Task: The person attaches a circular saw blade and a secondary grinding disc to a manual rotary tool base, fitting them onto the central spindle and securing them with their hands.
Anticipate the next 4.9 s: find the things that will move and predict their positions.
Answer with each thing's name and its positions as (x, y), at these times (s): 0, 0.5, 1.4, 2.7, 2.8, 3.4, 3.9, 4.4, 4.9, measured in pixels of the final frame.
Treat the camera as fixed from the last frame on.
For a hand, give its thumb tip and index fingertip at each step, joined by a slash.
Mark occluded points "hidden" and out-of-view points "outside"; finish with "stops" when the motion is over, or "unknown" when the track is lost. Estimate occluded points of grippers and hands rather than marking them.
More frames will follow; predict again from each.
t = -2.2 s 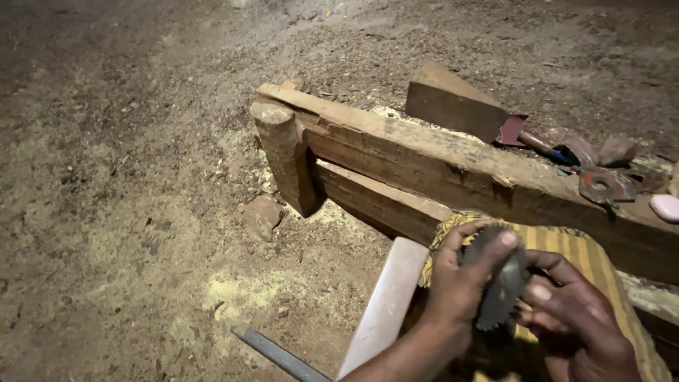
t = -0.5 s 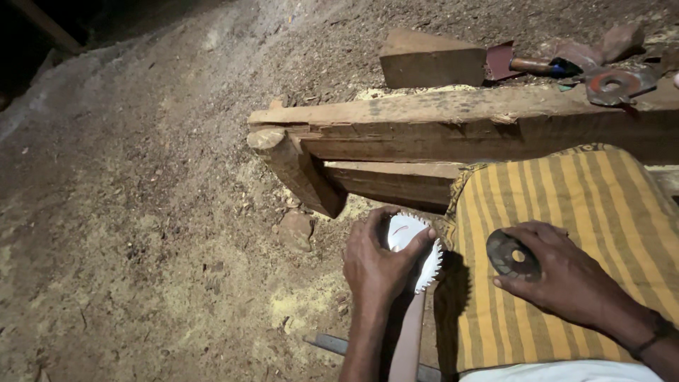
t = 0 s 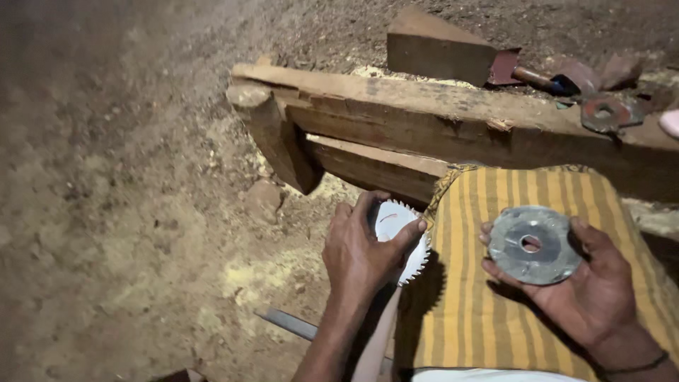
dark grey grinding disc: (533, 245) (508, 233) (473, 228) (474, 227) (474, 226) (463, 229) (465, 227) (470, 232) (474, 233)
left hand: (424, 234)/(381, 204) (419, 228)/(378, 196) (411, 226)/(370, 191) (413, 226)/(371, 196) (413, 226)/(371, 195) stops
right hand: (576, 225)/(519, 219) (509, 227)/(494, 218) (465, 237)/(456, 227) (467, 240)/(462, 222) (468, 240)/(465, 223) (456, 244)/(451, 222) (462, 246)/(457, 224) (460, 246)/(457, 224) (468, 250)/(465, 229)

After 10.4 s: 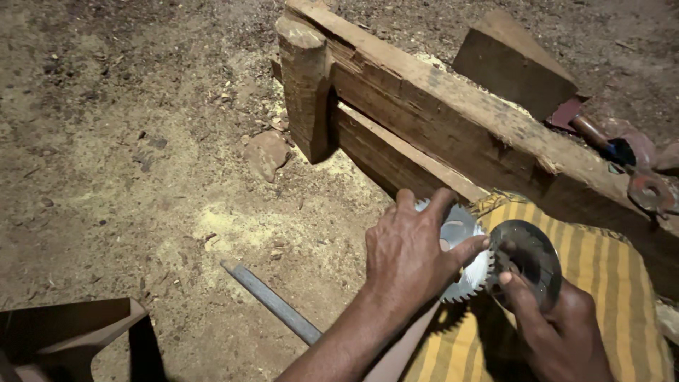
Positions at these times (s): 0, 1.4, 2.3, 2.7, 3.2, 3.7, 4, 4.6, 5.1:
silver toothed circular saw blade: (453, 248) (454, 248) (455, 249) (461, 245) (467, 238) (460, 240) (458, 244) (457, 249) (455, 251)
dark grey grinding disc: (522, 266) (522, 269) (519, 267) (534, 266) (535, 263) (530, 262) (528, 261) (520, 264) (517, 269)
left hand: (486, 250)/(447, 206) (488, 249)/(445, 200) (488, 246)/(443, 196) (487, 242)/(447, 193) (490, 240)/(448, 184) (484, 240)/(443, 184) (487, 240)/(446, 190) (484, 241)/(436, 197) (487, 245)/(438, 202)
right hand: (512, 285)/(510, 255) (512, 284)/(511, 252) (513, 287)/(511, 259) (524, 281)/(519, 262) (523, 271)/(518, 246) (516, 272)/(509, 248) (515, 275)/(509, 251) (511, 279)/(511, 267) (511, 279)/(508, 256)

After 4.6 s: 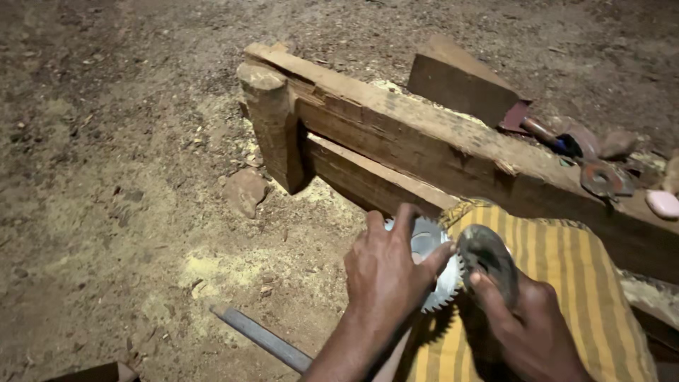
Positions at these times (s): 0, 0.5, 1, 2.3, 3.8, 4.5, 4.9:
dark grey grinding disc: (487, 267) (484, 273) (487, 278) (482, 271) (482, 272) (483, 274) (487, 281)
right hand: (480, 283)/(480, 271) (479, 283)/(475, 261) (479, 284)/(483, 286) (479, 287)/(481, 286) (481, 291)/(484, 295) (480, 287)/(476, 279) (477, 285)/(474, 273)

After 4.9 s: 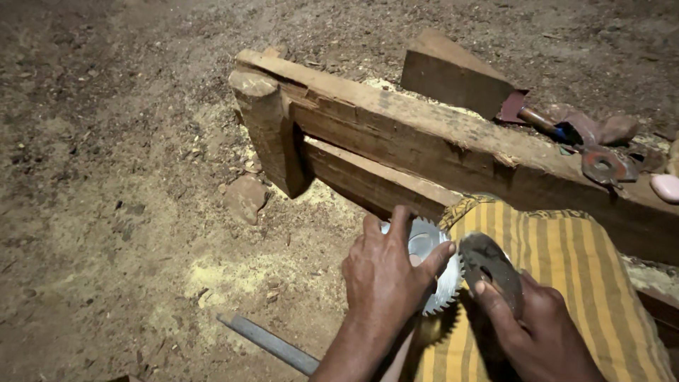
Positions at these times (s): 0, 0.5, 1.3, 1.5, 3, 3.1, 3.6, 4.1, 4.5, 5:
silver toothed circular saw blade: (423, 264) (422, 260) (425, 264) (430, 269) (445, 273) (441, 274) (437, 274) (430, 277) (444, 281) (447, 273)
dark grey grinding disc: (489, 276) (482, 264) (488, 266) (499, 272) (503, 299) (504, 297) (490, 293) (477, 294) (498, 307) (509, 295)
left hand: (452, 249)/(405, 211) (449, 248)/(402, 214) (452, 251)/(401, 213) (454, 255)/(411, 221) (467, 243)/(444, 220) (464, 244)/(439, 223) (451, 240)/(440, 217) (431, 242)/(430, 220) (464, 252)/(446, 223) (481, 259)/(439, 224)
right hand: (478, 280)/(475, 268) (476, 277)/(477, 265) (480, 280)/(475, 267) (488, 282)/(477, 266) (494, 310)/(498, 289) (497, 309)/(501, 281) (479, 309)/(481, 280) (472, 308)/(462, 283) (488, 314)/(492, 288) (505, 294)/(499, 280)

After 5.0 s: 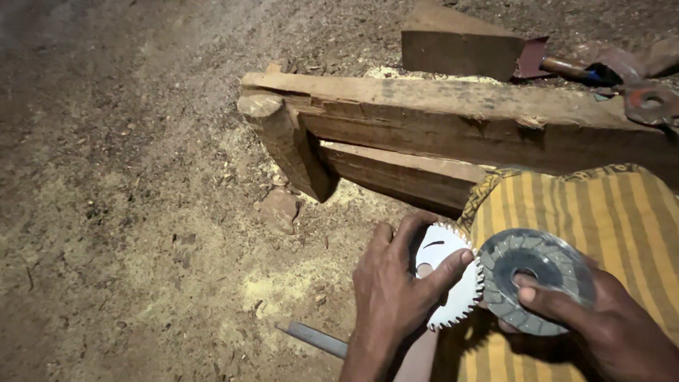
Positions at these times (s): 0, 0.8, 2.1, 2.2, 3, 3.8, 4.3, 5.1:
silver toothed circular saw blade: (443, 275) (430, 263) (431, 261) (428, 259) (433, 256) (433, 260) stops
dark grey grinding disc: (533, 281) (513, 258) (513, 254) (505, 246) (509, 245) (509, 251) (501, 249) (497, 249)
left hand: (474, 257)/(432, 222) (458, 253)/(419, 215) (451, 249)/(413, 213) (449, 247)/(413, 212) (452, 243)/(407, 208) (449, 242)/(405, 212) (449, 243)/(401, 208) (453, 244)/(405, 218)
right hand: (525, 282)/(522, 265) (507, 273)/(496, 253) (504, 269)/(498, 239) (504, 269)/(497, 242) (502, 262)/(495, 233) (500, 262)/(489, 232) (493, 259)/(485, 231) (492, 264)/(492, 249)

